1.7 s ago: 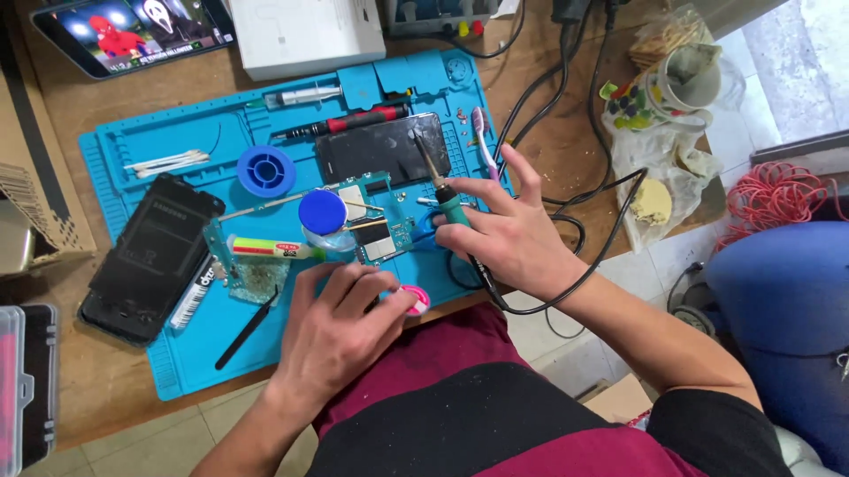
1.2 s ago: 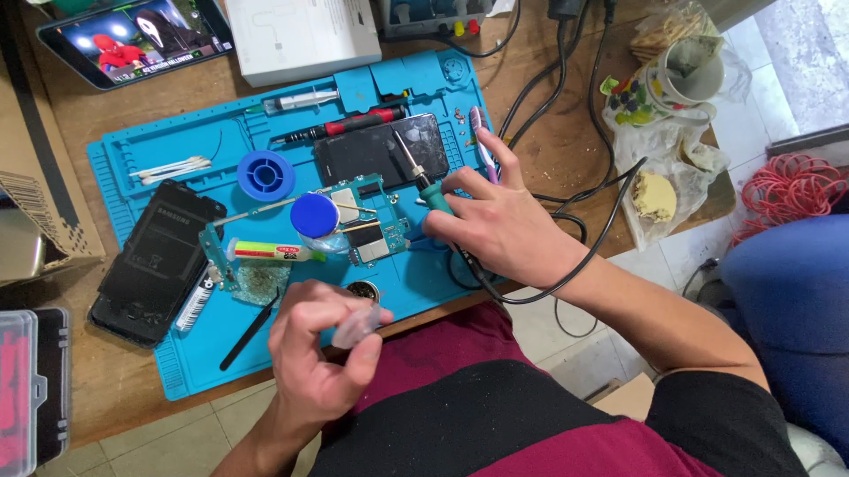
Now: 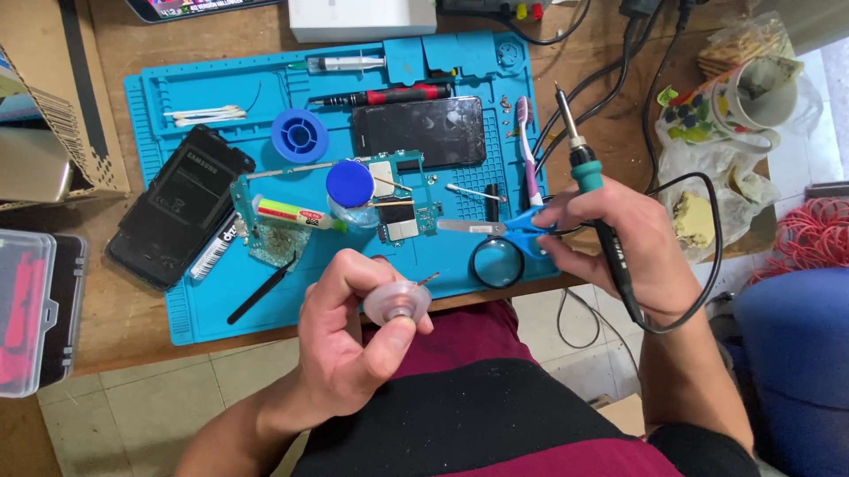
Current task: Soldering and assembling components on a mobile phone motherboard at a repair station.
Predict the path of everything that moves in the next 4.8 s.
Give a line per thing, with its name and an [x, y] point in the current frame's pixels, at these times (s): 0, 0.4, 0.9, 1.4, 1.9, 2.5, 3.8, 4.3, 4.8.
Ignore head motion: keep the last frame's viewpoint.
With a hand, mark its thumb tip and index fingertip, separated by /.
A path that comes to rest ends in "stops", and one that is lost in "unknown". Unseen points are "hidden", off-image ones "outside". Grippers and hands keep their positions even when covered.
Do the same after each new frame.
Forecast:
soldering iron with green grip: [592, 189] [624, 217] [605, 237] [573, 245] [566, 247] [588, 233] [552, 240] [556, 264] [547, 251]
desoldering wick spool with pink label: [397, 303] [405, 314] [418, 326] [424, 325] [427, 323] [408, 320] [448, 315] [444, 308] [439, 319]
blue-handled scissors: [507, 229] [526, 265] [517, 295] [513, 322] [508, 316] [509, 262] [450, 221] stops
left hand: [410, 319]/[396, 306] [423, 329]/[403, 310] [437, 344]/[419, 317] [443, 337]/[424, 310] [445, 326]/[426, 310] [422, 337]/[410, 310] [460, 322]/[455, 309] [453, 323]/[436, 314] [443, 329]/[429, 322]
right hand: [541, 239]/[570, 225] [554, 278]/[604, 260] [542, 307]/[588, 282] [535, 343]/[571, 294] [530, 337]/[565, 297] [529, 285]/[565, 273] [487, 310]/[529, 297] [485, 297]/[542, 334] [484, 298]/[528, 322]

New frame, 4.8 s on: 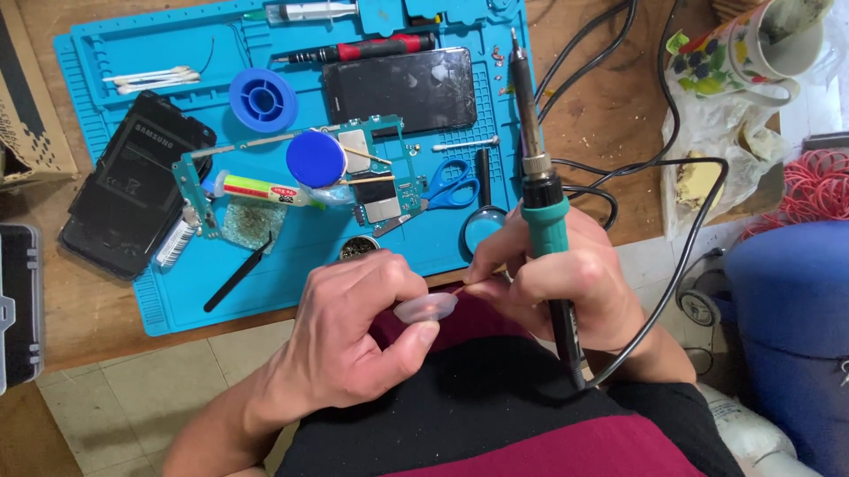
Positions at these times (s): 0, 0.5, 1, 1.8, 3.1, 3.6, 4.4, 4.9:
soldering iron with green grip: [547, 228] [605, 191] [524, 229] [592, 194] [560, 248] [539, 253] [564, 252] [524, 264]
desoldering wick spool with pink label: [426, 307] [417, 327] [418, 323] hidden [343, 322] [351, 324] [284, 228] [290, 234]
left hand: [430, 319]/[415, 311] [413, 349]/[408, 332] [411, 344]/[424, 325] [421, 316]/[415, 334] [392, 325]/[418, 310] [400, 318]/[406, 326] [344, 210]/[348, 221] [336, 210]/[336, 218]
right hand: [475, 284]/[525, 308] [513, 275]/[583, 257] [457, 307]/[513, 298] [500, 283]/[571, 268] [461, 364]/[543, 327] [452, 338]/[523, 325] [643, 298]/[587, 270] [571, 284]/[565, 261]

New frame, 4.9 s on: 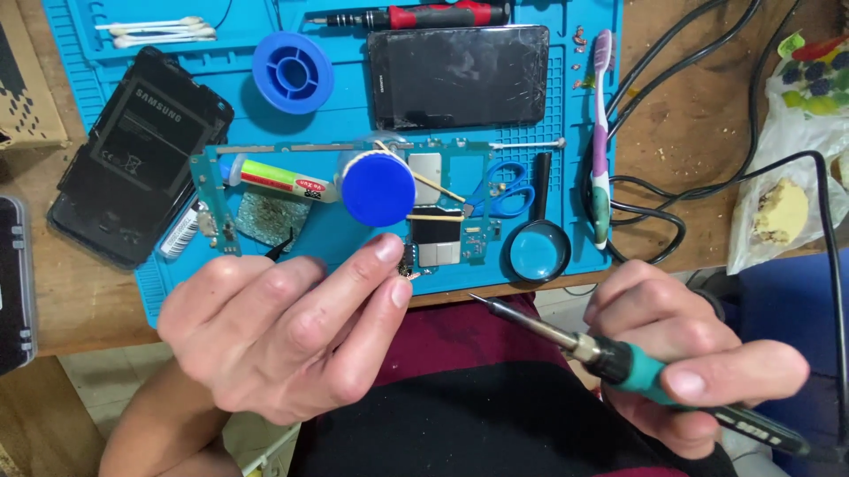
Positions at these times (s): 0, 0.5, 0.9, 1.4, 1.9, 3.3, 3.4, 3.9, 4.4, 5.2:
soldering iron with green grip: [631, 368] [610, 367] [601, 369] [587, 355] [583, 353] [585, 348] [584, 349] [586, 354] [584, 357] [584, 363]
desoldering wick spool with pink label: [336, 301] [344, 313] [344, 310] [350, 305] [349, 303] [362, 283] [362, 284] [365, 287] [361, 291] [351, 296]
green phone motherboard: [424, 203] [419, 201] [422, 201] [424, 202] [422, 201] [428, 203] [428, 205] [431, 208] [433, 211] [438, 216]
left hand: [396, 271]/[396, 284] [397, 276]/[397, 290] [399, 259]/[399, 286] [397, 257]/[401, 283] [401, 263]/[401, 287] [406, 266]/[417, 277] [408, 269]/[416, 279] [402, 270]/[414, 281] [404, 268]/[410, 281] [397, 276]/[405, 287]
right hand: [707, 424]/[693, 379] [673, 420]/[662, 376] [661, 421]/[654, 380] [640, 406]/[637, 371] [635, 404]/[630, 366] [636, 396]/[627, 364] [636, 396]/[631, 365] [644, 408]/[636, 373] [635, 405]/[633, 375] [636, 410]/[628, 382]

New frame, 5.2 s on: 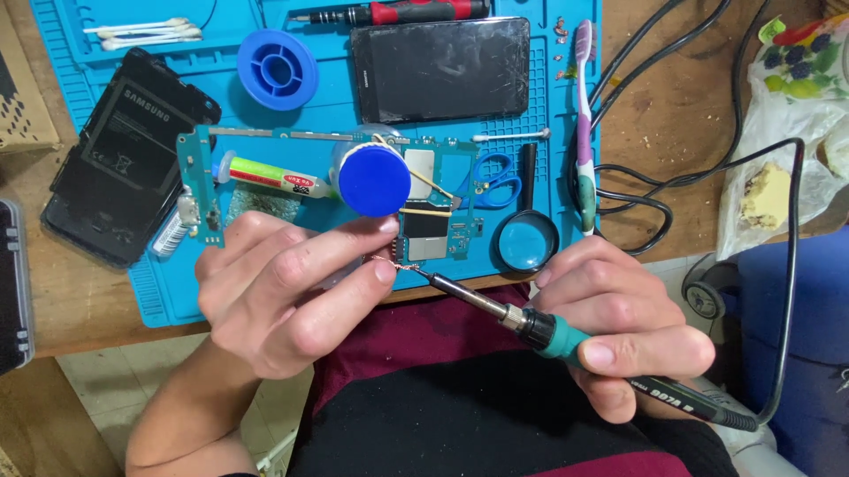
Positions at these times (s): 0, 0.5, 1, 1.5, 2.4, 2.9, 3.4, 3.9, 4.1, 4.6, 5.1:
soldering iron with green grip: [562, 339] [567, 341] [571, 340] [601, 337] [534, 166] [566, 179] [588, 184] [640, 179] [649, 192] [700, 212] [611, 228]
desoldering wick spool with pink label: [332, 278] [336, 281] [335, 281] [313, 287] hidden hidden hidden hidden hidden hidden hidden
green phone motherboard: [417, 199] [416, 200] [409, 194] [405, 192] [397, 204] [419, 213] [435, 220] [465, 225] [470, 233] [490, 247] [429, 252]
clear bottle with blue cap: [370, 174] [370, 174] [370, 174] [370, 174] [370, 174] [361, 214] [374, 219] [387, 225] [399, 221] [410, 222] [392, 210]
tan rubber band: [422, 192] [422, 192] [422, 192] [422, 192] [422, 192] [426, 192] [440, 200] [468, 203] [473, 212] [492, 222] [424, 206]
left hand: [377, 259]/[384, 268] [380, 263]/[387, 270] [388, 268]/[387, 267] [376, 266]/[367, 276] [363, 260]/[339, 240] [398, 230]/[377, 158] [419, 233]/[381, 165] [428, 239]/[390, 167] [437, 235]/[392, 164] [445, 237]/[405, 166] [400, 214]/[404, 161]
right hand: [613, 382]/[605, 355] [615, 385]/[609, 356] [617, 383]/[612, 358] [647, 392]/[648, 363] [418, 303]/[517, 212] [438, 312]/[554, 236] [463, 316]/[579, 240] [502, 331]/[635, 241] [504, 345]/[643, 258] [523, 372]/[686, 286] [451, 369]/[604, 318]

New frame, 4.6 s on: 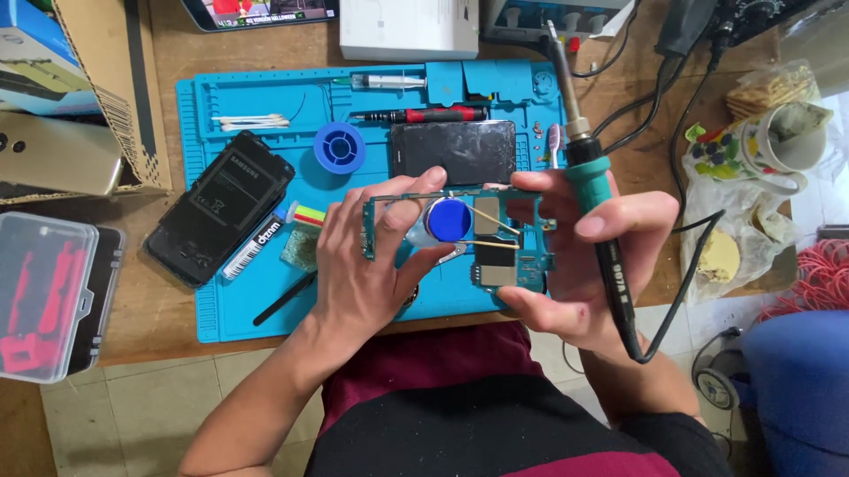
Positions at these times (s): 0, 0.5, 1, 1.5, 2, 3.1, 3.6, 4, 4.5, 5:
soldering iron with green grip: [592, 189] [544, 190] [595, 203] [590, 245] [592, 185] [560, 197] [521, 184] [507, 184] [523, 182] [538, 182]
green phone motherboard: [488, 236] [448, 234] [488, 249] [485, 274] [487, 240] [472, 245] [440, 232] [433, 235] stops
clear bottle with blue cap: [435, 228] [421, 229] [421, 229] [421, 220] [426, 224] [424, 228] [413, 232] [408, 231] [411, 231] [414, 227]
tan rubber band: [490, 229] [444, 215] [476, 228] [475, 259] [474, 222] [461, 227] [432, 212] [422, 215] stops
left hand: [458, 243]/[435, 186] [424, 237]/[432, 190] [448, 238]/[424, 172] [459, 243]/[424, 168] [458, 239]/[434, 163] [459, 246]/[447, 181] [427, 255]/[445, 183] [431, 252]/[431, 171] [424, 256]/[432, 168] [365, 324]/[363, 274]
right hand: [509, 300]/[592, 230] [464, 295]/[542, 229] [511, 314]/[595, 247] [501, 343]/[583, 290] [509, 304]/[590, 232] [502, 300]/[564, 239] [472, 281]/[527, 224] [468, 282]/[514, 220] [458, 317]/[519, 223] [464, 274]/[529, 212]

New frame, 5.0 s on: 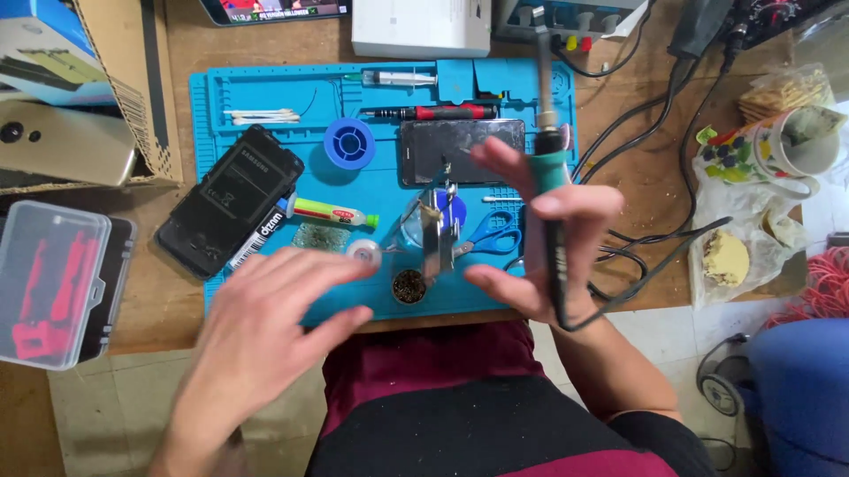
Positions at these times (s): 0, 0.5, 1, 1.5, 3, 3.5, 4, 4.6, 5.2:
soldering iron with green grip: [549, 179] [500, 180] [543, 193] [557, 209] [565, 167] [564, 167] [597, 201] [639, 253] [638, 237]
green phone motherboard: [438, 232] [427, 235] [445, 245] [476, 278] [386, 183] [382, 193] [433, 264] [527, 284] [510, 272]
clear bottle with blue cap: [424, 223] [459, 225] [485, 232] [486, 240] [479, 207] [465, 199] stops
tan rubber band: [432, 212] [430, 207] [452, 247] [481, 275] [392, 181] [402, 172] [412, 281] [431, 260] [449, 240]
left hand: [373, 318]/[372, 269] [434, 230]/[426, 205] [428, 236]/[430, 226] [437, 266]/[438, 251] [369, 196]/[354, 182] [374, 213]/[360, 212] [387, 273]/[382, 294] [497, 255]/[520, 259] [417, 211]/[408, 202]
right hand: [473, 270]/[539, 209] [447, 264]/[496, 208] [457, 272]/[547, 231] [500, 282]/[554, 247] [476, 243]/[558, 195] [473, 247]/[558, 194] [505, 273]/[598, 239] [560, 301]/[662, 299] [565, 286]/[657, 274]

